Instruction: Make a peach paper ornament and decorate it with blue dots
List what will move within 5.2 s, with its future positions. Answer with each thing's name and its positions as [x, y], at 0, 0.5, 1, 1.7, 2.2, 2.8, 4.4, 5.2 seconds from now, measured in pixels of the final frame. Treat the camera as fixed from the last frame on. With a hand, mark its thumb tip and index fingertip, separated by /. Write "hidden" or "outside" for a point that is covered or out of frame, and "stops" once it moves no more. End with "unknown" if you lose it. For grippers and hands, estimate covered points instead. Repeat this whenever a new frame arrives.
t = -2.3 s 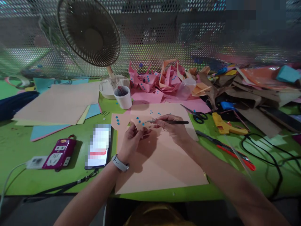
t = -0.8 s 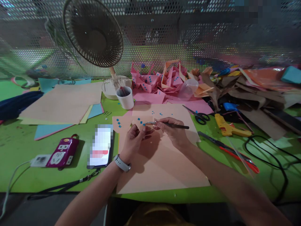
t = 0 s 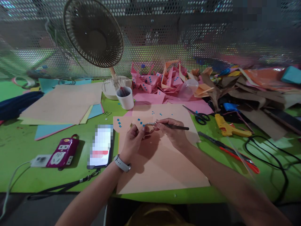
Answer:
peach paper ornament with blue dots: [131, 121] [131, 120] [136, 123] [139, 124] [139, 122] [138, 124] [192, 63] [136, 100]
metal tweezers: [170, 126] [170, 127] [174, 125] [170, 129] [171, 127] [171, 129] [233, 92] [175, 116]
left hand: [148, 128]/[146, 129] [147, 127]/[146, 129] [151, 130]/[150, 129] [153, 131]/[154, 134] [156, 136]/[156, 129] [154, 134]/[154, 131] [142, 126]/[146, 132] [155, 137]/[149, 121]
right hand: [156, 124]/[156, 123] [156, 124]/[156, 124] [162, 120]/[158, 114] [156, 126]/[154, 125] [157, 124]/[156, 124] [156, 126]/[155, 126] [213, 79]/[211, 78] [155, 115]/[158, 111]

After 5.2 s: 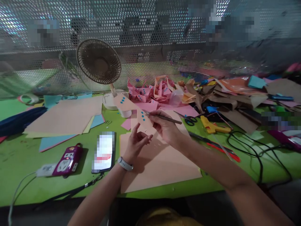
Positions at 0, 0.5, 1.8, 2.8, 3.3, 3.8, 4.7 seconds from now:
peach paper ornament with blue dots: [134, 108] [174, 65] [164, 86] stops
metal tweezers: [165, 118] [207, 86] [186, 142] hidden hidden hidden hidden
peach paper sheet with cut edge: [169, 114] [169, 114] [169, 114] [169, 114] [169, 114] [163, 129] [165, 128]
left hand: [152, 137]/[146, 125] [161, 147]/[157, 154] [152, 138]/[153, 139] unknown
right hand: [150, 118]/[152, 115] [188, 80]/[194, 78] [183, 143]/[174, 132] [171, 134]/[169, 122] [173, 130]/[179, 121] [172, 131]/[171, 123] [176, 121]/[174, 119]

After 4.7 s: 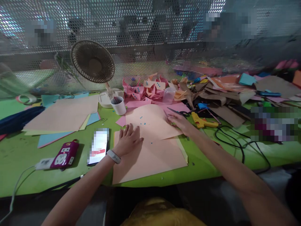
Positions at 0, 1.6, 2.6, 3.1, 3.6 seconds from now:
peach paper sheet with cut edge: [152, 122] [155, 119] [155, 117] [157, 114] [154, 116]
left hand: [142, 139]/[138, 127] [131, 126]/[121, 115] [130, 124]/[129, 121] [126, 125]/[125, 123] [123, 119]/[122, 117]
right hand: [167, 117]/[166, 115] [173, 121]/[172, 120] [173, 119]/[173, 119] [178, 118]/[179, 115] [178, 110]/[175, 106]

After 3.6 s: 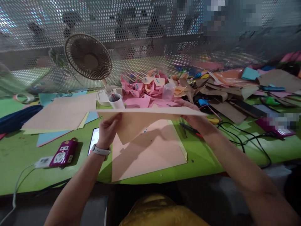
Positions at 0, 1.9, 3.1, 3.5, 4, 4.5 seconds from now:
peach paper sheet with cut edge: [150, 114] [120, 102] [121, 86] [130, 107] [118, 120] [117, 120]
large peach paper sheet: [134, 129] [146, 123] [145, 123] [166, 120] [149, 131] [147, 138]
left hand: [120, 117]/[120, 115] [102, 106]/[101, 105] [100, 105]/[100, 102] [117, 115]/[117, 114] [129, 132]/[129, 129] [126, 127]/[125, 125]
right hand: [177, 107]/[174, 103] [160, 114]/[165, 115] [167, 98]/[166, 98] [172, 98]/[174, 100] [156, 115]/[159, 116] [156, 121]/[154, 118]

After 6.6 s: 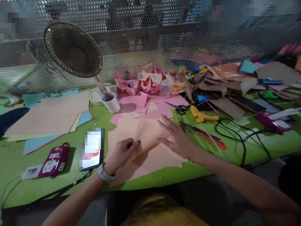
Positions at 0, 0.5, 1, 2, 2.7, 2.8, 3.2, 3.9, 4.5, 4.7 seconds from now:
large peach paper sheet: [142, 133] [141, 129] [138, 131] [140, 130] [140, 128] [140, 127] [140, 127] [140, 131] [139, 133] [139, 134]
left hand: [140, 142]/[131, 151] [143, 150]/[146, 136] [149, 161]/[150, 141] [148, 160]/[149, 141] [147, 158]/[149, 140] [146, 157]/[149, 139] [145, 159]/[149, 140] [148, 161]/[149, 142] [150, 168]/[151, 143] [150, 170]/[151, 145]
right hand: [159, 138]/[156, 121] [150, 150]/[147, 134] [149, 149]/[145, 134] [148, 148]/[145, 134] [149, 148]/[146, 133] [150, 148]/[147, 132] [153, 148]/[151, 130] [158, 143]/[157, 126] [151, 155]/[147, 136] [151, 154]/[147, 136]

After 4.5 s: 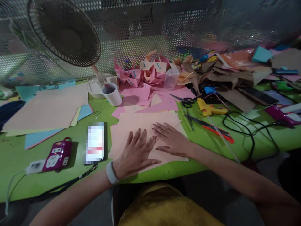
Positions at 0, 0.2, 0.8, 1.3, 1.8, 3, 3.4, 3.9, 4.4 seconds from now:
left hand: [156, 162]/[157, 137] [156, 164]/[156, 139] [136, 180]/[143, 152] [133, 178]/[140, 152] [148, 176]/[150, 143] [155, 175]/[154, 141] [131, 191]/[133, 155] [143, 170]/[147, 155] [133, 132]/[134, 132]
right hand: [156, 150]/[151, 130] [156, 148]/[151, 130] [162, 142]/[159, 125] [164, 133]/[163, 116] [147, 138]/[145, 120] [161, 131]/[156, 120] [162, 130]/[157, 122] [166, 127]/[158, 126] [162, 149]/[154, 142]

